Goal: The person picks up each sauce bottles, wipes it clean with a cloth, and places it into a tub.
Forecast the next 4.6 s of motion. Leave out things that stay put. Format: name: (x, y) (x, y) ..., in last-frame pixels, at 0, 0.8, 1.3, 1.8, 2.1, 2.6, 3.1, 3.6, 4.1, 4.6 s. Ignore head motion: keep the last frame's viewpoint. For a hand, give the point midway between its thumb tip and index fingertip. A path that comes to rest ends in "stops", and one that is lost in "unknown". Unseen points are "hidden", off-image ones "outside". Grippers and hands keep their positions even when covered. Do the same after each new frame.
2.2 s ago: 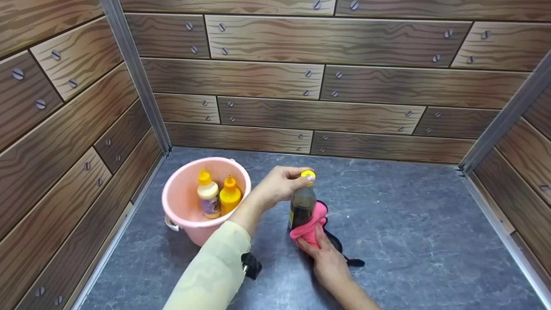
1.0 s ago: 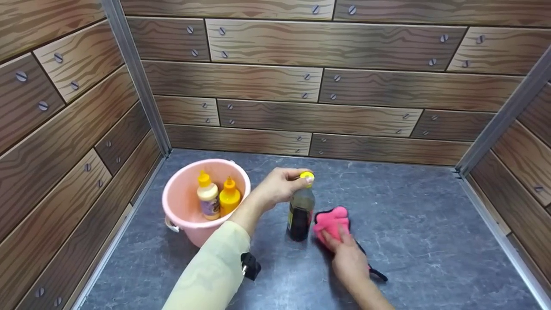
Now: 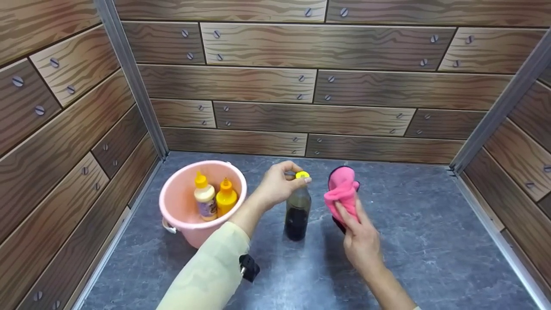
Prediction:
pink cloth with black edging: (343, 196) (315, 192) (310, 191) (307, 190) (306, 192) (306, 195) (306, 199) (307, 204) (308, 208) (309, 214)
right hand: (348, 217) (324, 212) (318, 209) (314, 210) (312, 211) (311, 216) (312, 221) (311, 225) (311, 229) (311, 235)

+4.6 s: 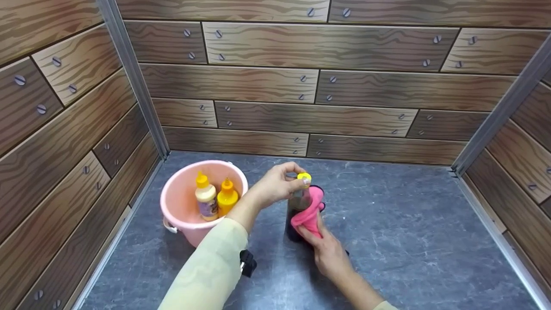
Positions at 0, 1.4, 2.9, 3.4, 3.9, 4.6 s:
pink cloth with black edging: (310, 214) (310, 224) (320, 228) (338, 216) (335, 201) (319, 188)
right hand: (312, 235) (311, 245) (325, 247) (343, 231) (342, 220) (328, 208)

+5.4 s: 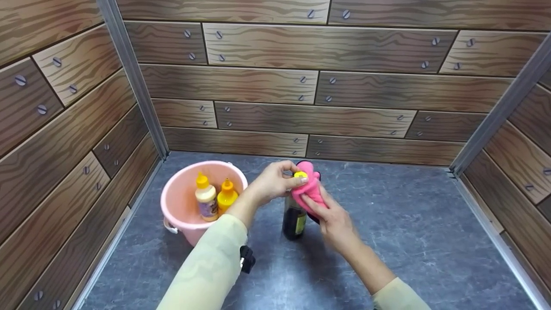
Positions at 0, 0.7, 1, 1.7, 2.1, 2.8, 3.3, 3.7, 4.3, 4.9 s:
pink cloth with black edging: (309, 189) (305, 191) (306, 191) (305, 196) (306, 198) (307, 204) (308, 206) (308, 211) (307, 219) (308, 223)
right hand: (316, 207) (313, 211) (312, 212) (312, 216) (311, 218) (312, 225) (311, 228) (310, 233) (311, 241) (308, 243)

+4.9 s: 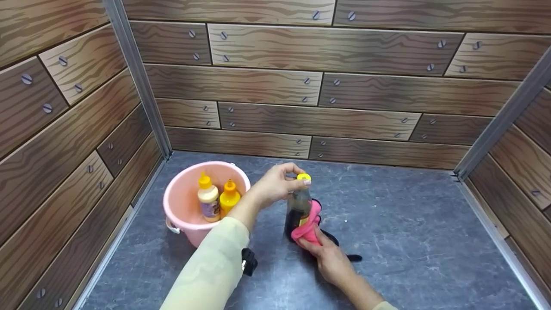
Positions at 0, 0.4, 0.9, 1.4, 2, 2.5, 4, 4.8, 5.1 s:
pink cloth with black edging: (310, 225) (310, 227) (312, 228) (327, 221) (335, 210) (332, 202) (310, 189) (305, 190) (305, 192)
right hand: (310, 245) (312, 248) (315, 251) (336, 237) (345, 223) (342, 217) (317, 208) (311, 212) (311, 215)

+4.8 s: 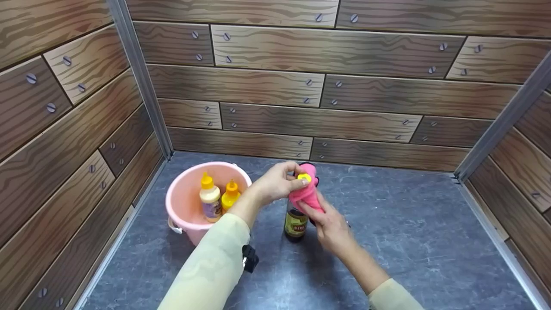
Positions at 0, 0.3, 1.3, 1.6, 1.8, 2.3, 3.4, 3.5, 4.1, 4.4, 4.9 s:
pink cloth with black edging: (307, 191) (307, 193) (308, 197) (309, 199) (309, 202) (310, 211) (320, 230) (321, 230) (340, 230) (342, 230) (347, 231)
right hand: (312, 213) (312, 216) (314, 221) (314, 224) (314, 226) (314, 234) (325, 250) (326, 250) (337, 243) (339, 242) (342, 240)

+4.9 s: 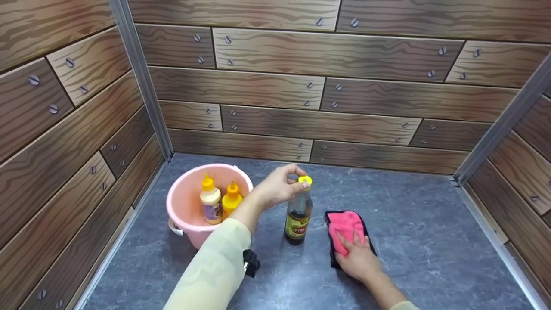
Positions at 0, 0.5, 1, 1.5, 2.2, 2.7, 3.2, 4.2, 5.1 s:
dark sauce bottle with yellow cap: (299, 214) (298, 213) (296, 211) (292, 205) (271, 182) (249, 168) (224, 160) (203, 193) (208, 203)
pink cloth with black edging: (347, 233) (354, 232) stops
left hand: (316, 184) (317, 186) (312, 185) (300, 174) (271, 145) (238, 127) (210, 117) (202, 159) (212, 176)

